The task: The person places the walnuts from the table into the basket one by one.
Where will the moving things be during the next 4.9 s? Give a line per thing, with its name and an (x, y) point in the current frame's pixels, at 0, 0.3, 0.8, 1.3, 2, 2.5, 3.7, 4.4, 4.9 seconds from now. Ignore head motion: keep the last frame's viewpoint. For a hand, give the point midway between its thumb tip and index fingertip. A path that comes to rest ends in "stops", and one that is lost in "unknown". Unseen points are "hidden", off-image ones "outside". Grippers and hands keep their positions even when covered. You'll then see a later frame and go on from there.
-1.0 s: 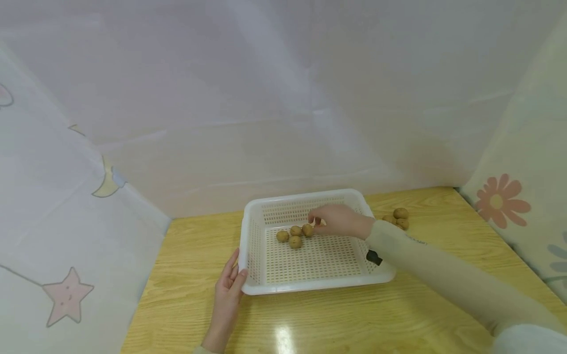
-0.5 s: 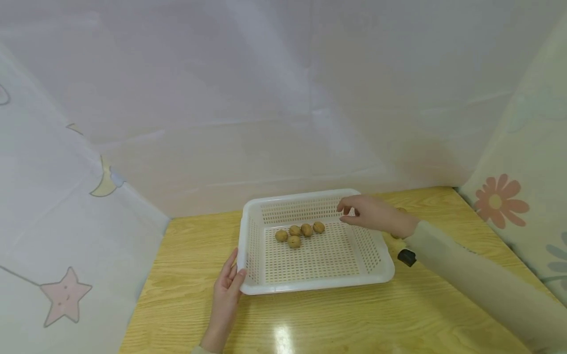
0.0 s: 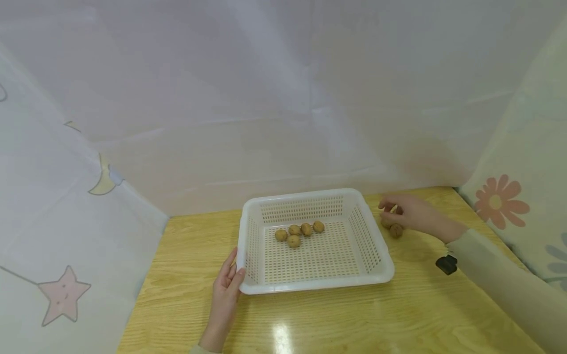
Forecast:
brown walnut: (399, 213) (399, 213) (398, 213) (398, 213) (399, 212) (396, 213) (321, 206) (305, 235) (306, 240)
right hand: (386, 213) (400, 212) (404, 212) (404, 210) (406, 211) (401, 213) (325, 208) (309, 236) (311, 241)

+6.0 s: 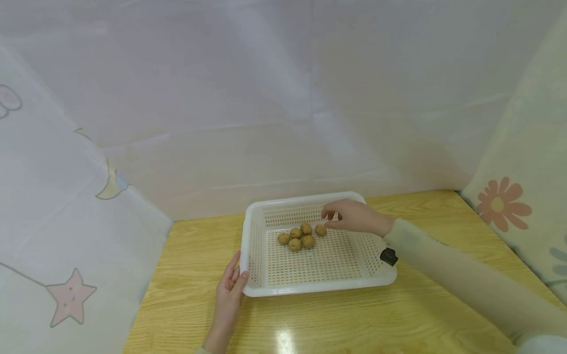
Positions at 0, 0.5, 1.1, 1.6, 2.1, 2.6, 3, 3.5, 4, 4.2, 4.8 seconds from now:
brown walnut: (398, 234) (398, 234) (398, 234) (398, 234) (398, 233) (397, 225) (393, 216) (371, 209) (336, 207) (323, 211) (317, 228)
right hand: (330, 224) (364, 220) (400, 222) (402, 233) (402, 233) (402, 226) (398, 219) (375, 213) (340, 211) (328, 214) (321, 229)

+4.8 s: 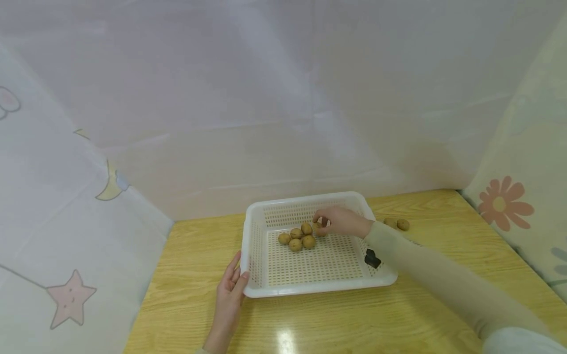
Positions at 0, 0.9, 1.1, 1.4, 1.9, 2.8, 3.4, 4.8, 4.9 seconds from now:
brown walnut: (402, 224) (402, 224) (402, 224) (402, 224) (402, 224) (403, 224) (403, 224) (356, 214) (348, 212)
right hand: (321, 229) (325, 234) (326, 229) (330, 223) (364, 213) (406, 222) (407, 223) (359, 216) (353, 216)

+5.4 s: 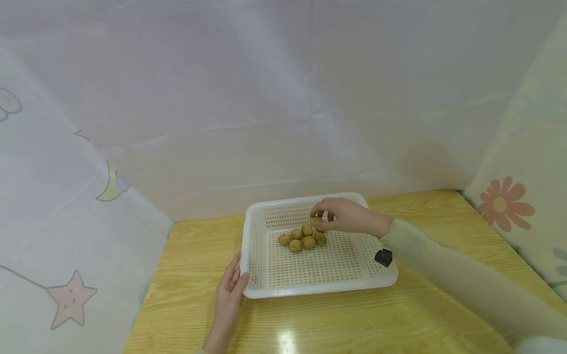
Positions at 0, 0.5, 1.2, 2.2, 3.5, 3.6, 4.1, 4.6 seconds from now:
brown walnut: (316, 222) (301, 244) (300, 256) stops
right hand: (320, 223) (306, 246) (303, 262) (324, 236) (399, 220) (398, 221) (393, 225) (396, 226)

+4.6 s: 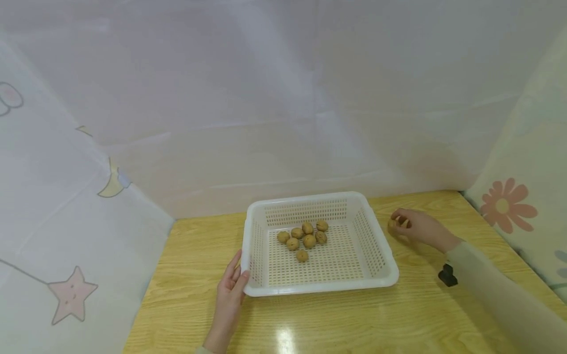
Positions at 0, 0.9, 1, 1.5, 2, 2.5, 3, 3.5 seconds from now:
brown walnut: (393, 225) (382, 213) (376, 212) (346, 216) (322, 226) (313, 244) (314, 250) (316, 249)
right hand: (397, 226) (387, 216) (380, 216) (350, 219) (326, 228) (316, 248) (316, 254) (319, 240)

